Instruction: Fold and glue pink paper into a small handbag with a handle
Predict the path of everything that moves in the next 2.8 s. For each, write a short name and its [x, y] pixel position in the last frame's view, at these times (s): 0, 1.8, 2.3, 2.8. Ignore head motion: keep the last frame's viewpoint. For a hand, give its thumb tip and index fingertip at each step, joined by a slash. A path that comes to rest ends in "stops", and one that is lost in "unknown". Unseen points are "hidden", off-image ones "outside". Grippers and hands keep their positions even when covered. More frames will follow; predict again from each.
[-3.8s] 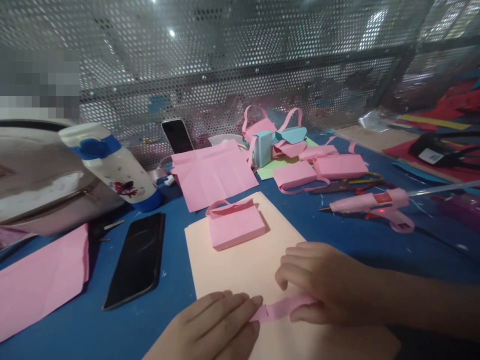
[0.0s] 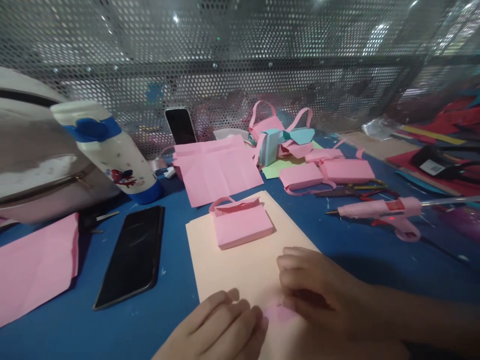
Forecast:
left hand: [245, 337]/[265, 324] [256, 345]/[277, 320] unknown
right hand: [283, 300]/[306, 309] [302, 302]/[286, 317] [296, 325]/[280, 321] [296, 326]/[282, 323]

